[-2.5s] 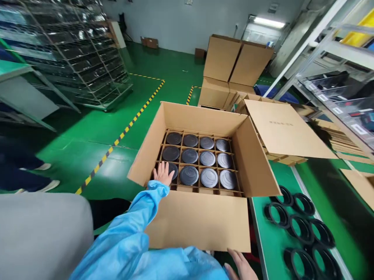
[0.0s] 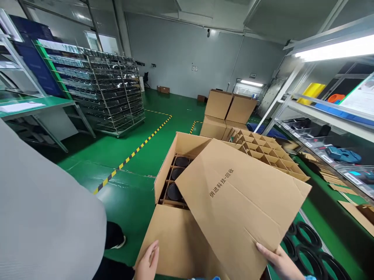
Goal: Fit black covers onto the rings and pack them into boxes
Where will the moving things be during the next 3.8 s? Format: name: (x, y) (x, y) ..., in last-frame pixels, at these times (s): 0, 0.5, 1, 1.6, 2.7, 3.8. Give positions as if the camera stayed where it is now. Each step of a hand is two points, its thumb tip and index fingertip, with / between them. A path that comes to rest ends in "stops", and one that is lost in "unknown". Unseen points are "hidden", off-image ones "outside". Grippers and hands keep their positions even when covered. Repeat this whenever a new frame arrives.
large cardboard box: (184, 210) (184, 210) (184, 210) (184, 210) (208, 186) (200, 200)
printed cardboard sheet: (240, 204) (206, 176) (199, 185) (200, 184) (205, 177) (205, 177)
left hand: (159, 249)/(160, 243) (177, 208)/(175, 201) (182, 199)/(181, 192) (183, 188)/(184, 182) (185, 180)/(183, 174) (142, 239)/(143, 250)
right hand: (258, 239)/(253, 231) (239, 181)/(246, 174) (230, 187)/(232, 180) (221, 188)/(224, 182) (250, 188)/(246, 182) (200, 197)/(195, 189)

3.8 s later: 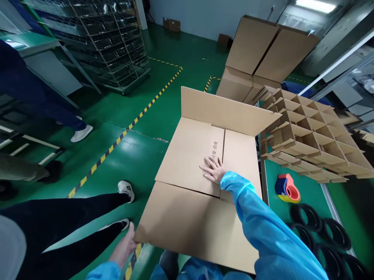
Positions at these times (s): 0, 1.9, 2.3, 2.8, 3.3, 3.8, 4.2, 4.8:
large cardboard box: (205, 179) (203, 160) (195, 156) (190, 151) (190, 148) (193, 151) (191, 155) (195, 172)
left hand: (134, 221)/(138, 226) (171, 124)/(167, 129) (184, 133)/(183, 125) (202, 137)/(201, 129) (204, 141)/(201, 134) (207, 150)/(206, 138) (205, 150)/(206, 140) (204, 153)/(206, 147)
right hand: (204, 176)/(200, 167) (263, 146)/(267, 148) (247, 146)/(253, 139) (206, 172)/(218, 164) (241, 215)/(239, 218) (246, 201)/(254, 203) (227, 170)/(234, 166) (224, 155)/(228, 151)

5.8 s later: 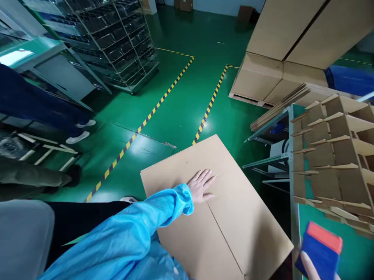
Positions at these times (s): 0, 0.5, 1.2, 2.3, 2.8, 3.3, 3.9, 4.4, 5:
large cardboard box: (213, 210) (207, 204) (197, 194) (206, 206) (202, 207) (207, 214) (195, 194) (192, 188) (193, 185)
red and blue tape dispenser: (259, 206) (182, 163) (180, 159) (189, 172) (187, 170) (187, 169) (241, 273) outside outside

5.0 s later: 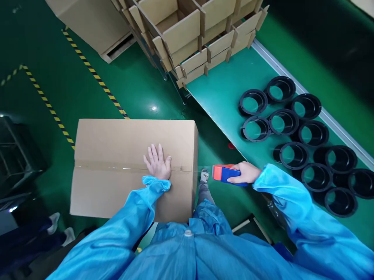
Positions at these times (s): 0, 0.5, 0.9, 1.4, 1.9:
large cardboard box: (136, 169) (134, 168) (131, 172) (126, 178) (126, 178)
red and blue tape dispenser: (229, 174) (233, 186) (236, 196) (218, 201) hidden
left hand: (169, 157)/(160, 146) (199, 183)/(197, 176) unknown

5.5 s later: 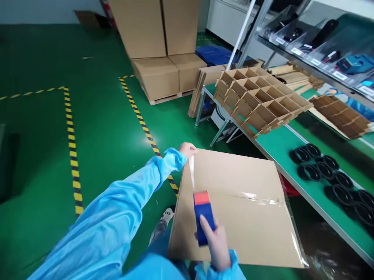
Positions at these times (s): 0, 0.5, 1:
red and blue tape dispenser: (204, 217) (188, 228) (171, 240)
left hand: (198, 155)/(196, 155) (193, 137)/(192, 138) unknown

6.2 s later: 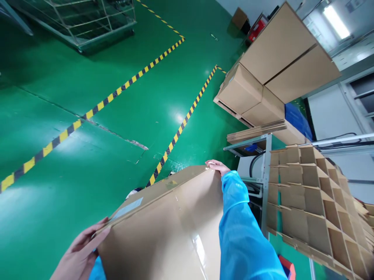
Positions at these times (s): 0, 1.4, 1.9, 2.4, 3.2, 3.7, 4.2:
large cardboard box: (167, 229) (176, 248) (196, 247) outside outside outside outside
right hand: (211, 166)/(210, 166) (149, 192)/(164, 187) (125, 201)/(122, 196) outside outside outside outside

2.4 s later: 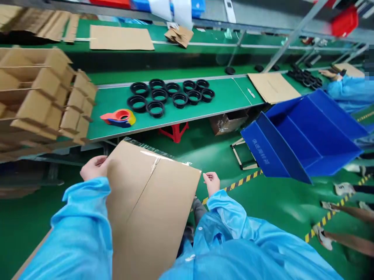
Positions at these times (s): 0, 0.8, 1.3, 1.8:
large cardboard box: (143, 210) (145, 185) (148, 183) (155, 187)
left hand: (113, 158)/(106, 157) (129, 140)/(124, 139) (134, 141)/(133, 143) (134, 140)/(132, 144)
right hand: (203, 173)/(205, 175) (200, 171)/(202, 171) (196, 168)/(195, 168) (196, 165)/(191, 168)

